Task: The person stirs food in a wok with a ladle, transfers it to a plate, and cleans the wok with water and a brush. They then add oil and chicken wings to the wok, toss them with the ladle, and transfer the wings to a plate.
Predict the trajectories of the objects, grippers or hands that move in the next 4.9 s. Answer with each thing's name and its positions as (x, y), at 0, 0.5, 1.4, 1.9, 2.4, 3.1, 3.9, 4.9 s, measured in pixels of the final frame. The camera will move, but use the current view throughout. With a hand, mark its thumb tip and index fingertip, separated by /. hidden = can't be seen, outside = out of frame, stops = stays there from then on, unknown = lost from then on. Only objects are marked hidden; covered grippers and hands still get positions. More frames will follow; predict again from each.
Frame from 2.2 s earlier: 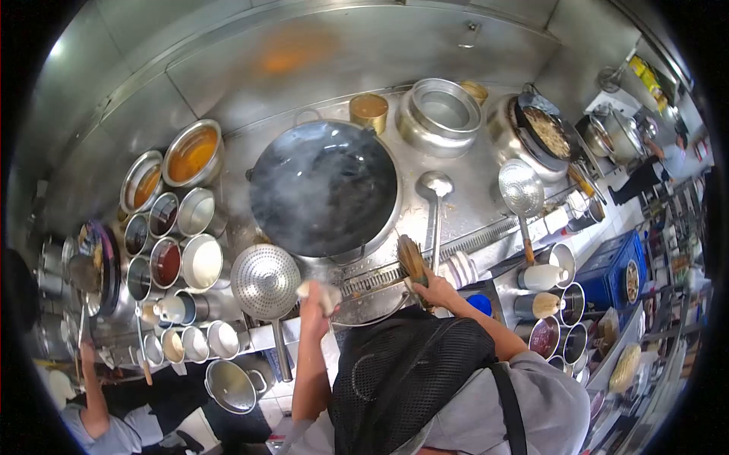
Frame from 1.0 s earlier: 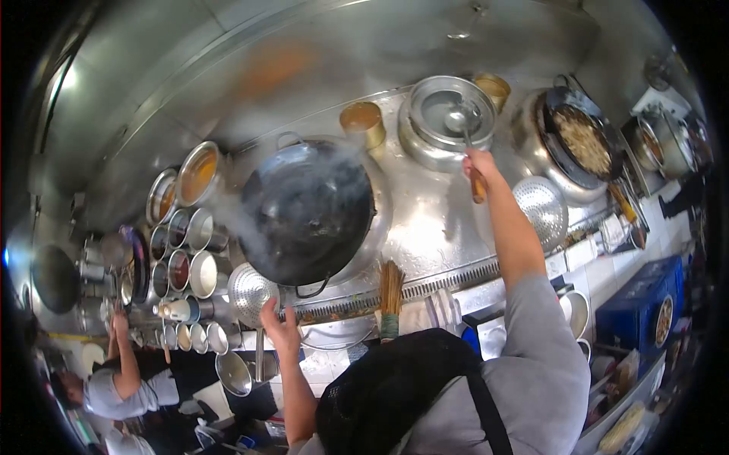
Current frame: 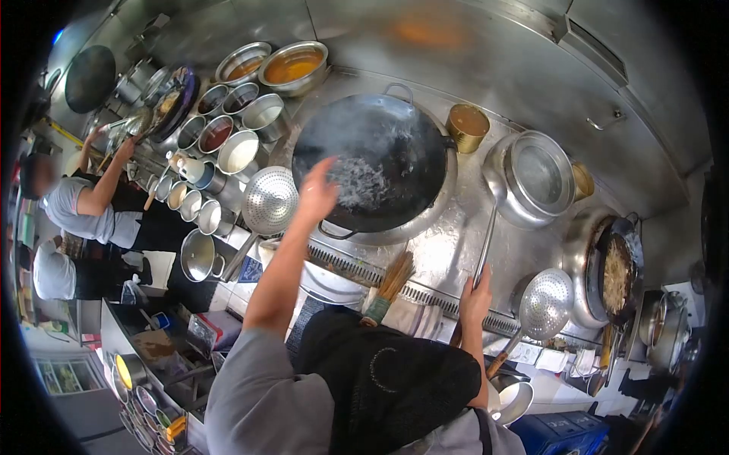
long steel ladle: (487, 237) (470, 276) stops
bamboo wok brush: (388, 288) (392, 287) (431, 244) (352, 181) (335, 167) (351, 214) (415, 149) (432, 308)
small white cloth: (275, 255) (276, 255) (311, 234) (331, 235) (326, 232) (321, 229) (321, 229) (322, 240)
left hand: (331, 184)/(331, 161) (283, 261)/(267, 247) (305, 218)/(323, 226) (338, 232)/(340, 223) (334, 228)/(336, 218) (322, 223)/(329, 220) (323, 225)/(329, 220) (336, 238)/(337, 231)
right hand: (471, 277)/(486, 263) (380, 293)/(410, 278) (397, 281)/(431, 258) (357, 195)/(366, 176) (334, 186)/(347, 170) (361, 223)/(364, 202) (407, 174)/(416, 149) (415, 334)/(444, 321)

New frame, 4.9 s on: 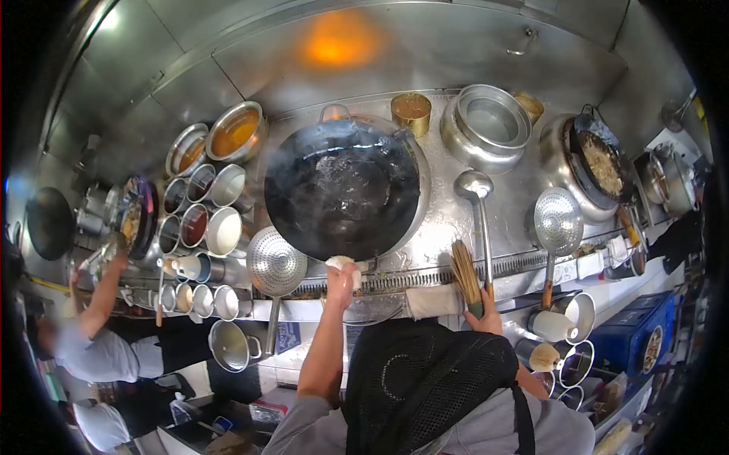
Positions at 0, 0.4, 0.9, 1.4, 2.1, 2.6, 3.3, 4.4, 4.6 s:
black wok: (342, 190) (378, 166) (384, 165) (346, 185) (387, 193) (342, 184) (342, 186) stops
bamboo wok brush: (467, 279) (419, 176) (383, 249) (527, 172) (439, 187) (441, 71) (355, 171) (479, 135) (457, 263)
small white cloth: (344, 270) (358, 266) (345, 257) (336, 258) (355, 290) (341, 254) (347, 258) (338, 266) (309, 299)
left hand: (354, 262)/(351, 256) (369, 268)/(347, 253) (357, 260)/(341, 240) (342, 250)/(342, 246) (362, 292)/(347, 280) (343, 251)/(335, 247) (342, 250)/(345, 248) (331, 258)/(339, 257) (310, 294)/(308, 286)
right hand: (466, 308)/(483, 282) (436, 203)/(432, 191) (416, 274)/(416, 246) (498, 224)/(532, 195) (431, 245)/(446, 216) (462, 110)/(469, 80) (365, 203)/(368, 179) (460, 176)/(486, 161) (453, 294)/(473, 270)

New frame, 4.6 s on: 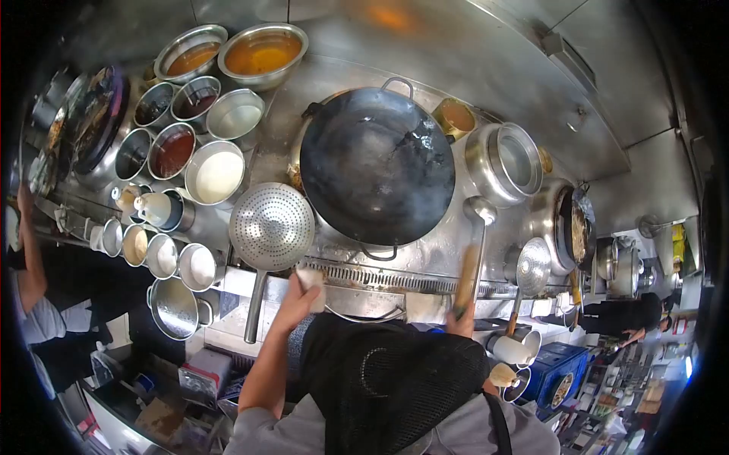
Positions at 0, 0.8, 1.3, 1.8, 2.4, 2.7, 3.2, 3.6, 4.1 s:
long steel ladle: (482, 233) (482, 233) hidden hidden (485, 291) (486, 254) (493, 169) (283, 72) (405, 152)
bamboo wok brush: (466, 282) (443, 278) stops
small white cloth: (311, 284) (300, 299) stops
left hand: (316, 280)/(310, 268) (318, 356)/(295, 352) (345, 416)/(335, 414) outside (354, 399)/(351, 392) (408, 325)/(409, 312) (405, 333)/(405, 319) (289, 351)/(277, 346) (291, 352)/(287, 350)
right hand: (454, 309)/(476, 292) (436, 283)/(436, 259) (356, 377)/(341, 366) (340, 381)/(331, 367) (455, 310)/(469, 297) (476, 279)/(490, 267) (483, 234)/(494, 209) (297, 94)/(302, 79) (423, 218)/(423, 191)

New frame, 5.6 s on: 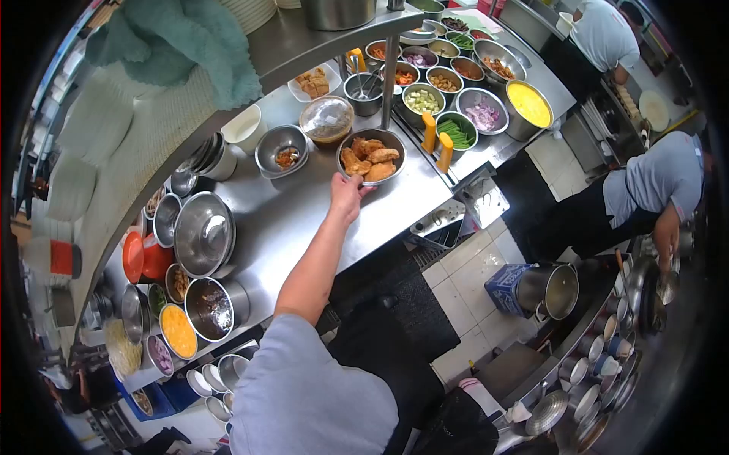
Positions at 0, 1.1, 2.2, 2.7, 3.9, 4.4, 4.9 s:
small steel bowl: (281, 150) (471, 250) outside (557, 444) (278, 221) stops
clear round plastic lid: (327, 116) hidden hidden hidden (321, 123) (324, 132) (328, 131)
plastic tub of brown sauce: (327, 124) hidden hidden hidden (327, 131) (328, 141) (331, 140)
left hand: (360, 171)/(354, 168) (450, 273)/(461, 246) outside (554, 435)/(560, 427) (306, 126)/(303, 122) (313, 136)/(315, 140) (313, 136)/(305, 138)
right hand: (504, 431)/(508, 431) outside outside outside (349, 113)/(356, 107) stops

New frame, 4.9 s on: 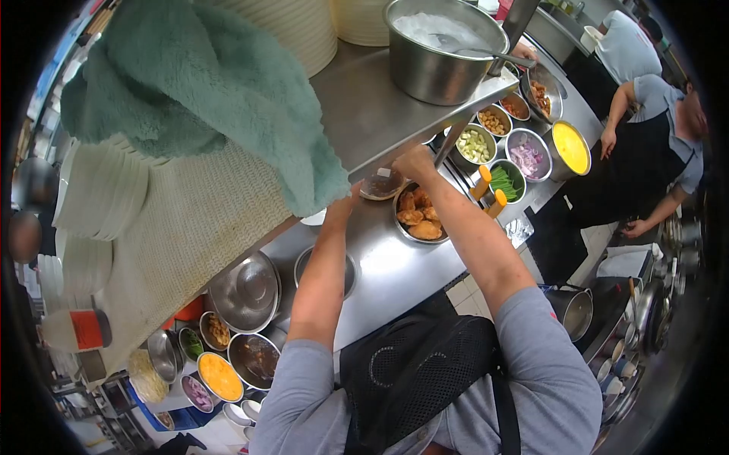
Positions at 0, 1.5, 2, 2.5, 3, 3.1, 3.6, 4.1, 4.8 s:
left hand: (356, 175)/(345, 174) (356, 181)/(354, 172) (355, 182)/(355, 171) (355, 180)/(355, 174) (355, 174)/(352, 176) (355, 174)/(353, 178) (354, 183)/(348, 185) (358, 190)/(357, 197) (354, 170)/(347, 172)
right hand: (396, 160)/(403, 151) (390, 150)/(392, 147) (379, 143)/(384, 138) (384, 147)/(393, 148) (396, 156)/(403, 157) (399, 160)/(404, 161) (396, 158)/(403, 161) (390, 158)/(399, 164) (382, 161)/(394, 166)

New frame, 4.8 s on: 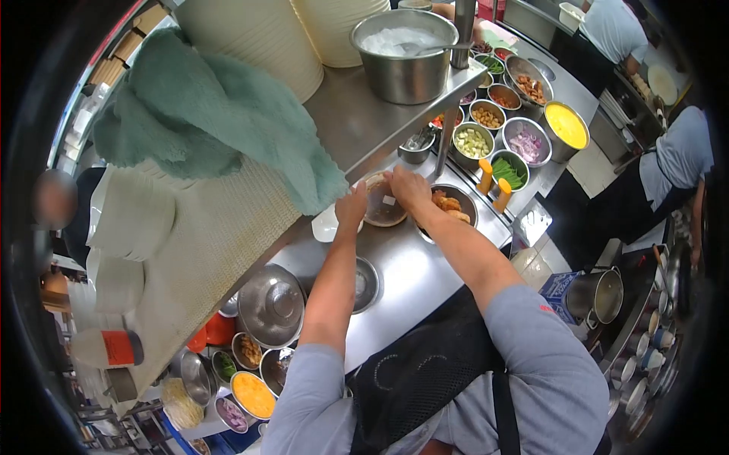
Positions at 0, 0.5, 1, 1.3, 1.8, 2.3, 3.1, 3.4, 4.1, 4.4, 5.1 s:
long steel ladle: hidden hidden hidden hidden hidden hidden hidden outside outside outside (418, 234)
clear round plastic lid: (383, 199) (384, 197) (382, 200) (381, 202) (378, 201) (389, 230) (409, 252) stops
left hand: (362, 183)/(357, 187) (364, 178)/(357, 183) (364, 171)/(355, 181) (367, 169)/(358, 176) (363, 172)/(355, 176) (375, 238)/(372, 233) (445, 290)/(446, 284) (506, 310)/(508, 307) (539, 359)/(542, 354) (497, 314)/(492, 310) (371, 209)/(370, 215)
right hand: (386, 171)/(398, 174) (386, 171)/(398, 172) (384, 171)/(393, 170) (382, 172)/(392, 166) (381, 167)/(386, 164) (455, 185)/(460, 173) (520, 258)/(525, 253) outside outside (554, 440)/(559, 432) (454, 284)/(457, 266)

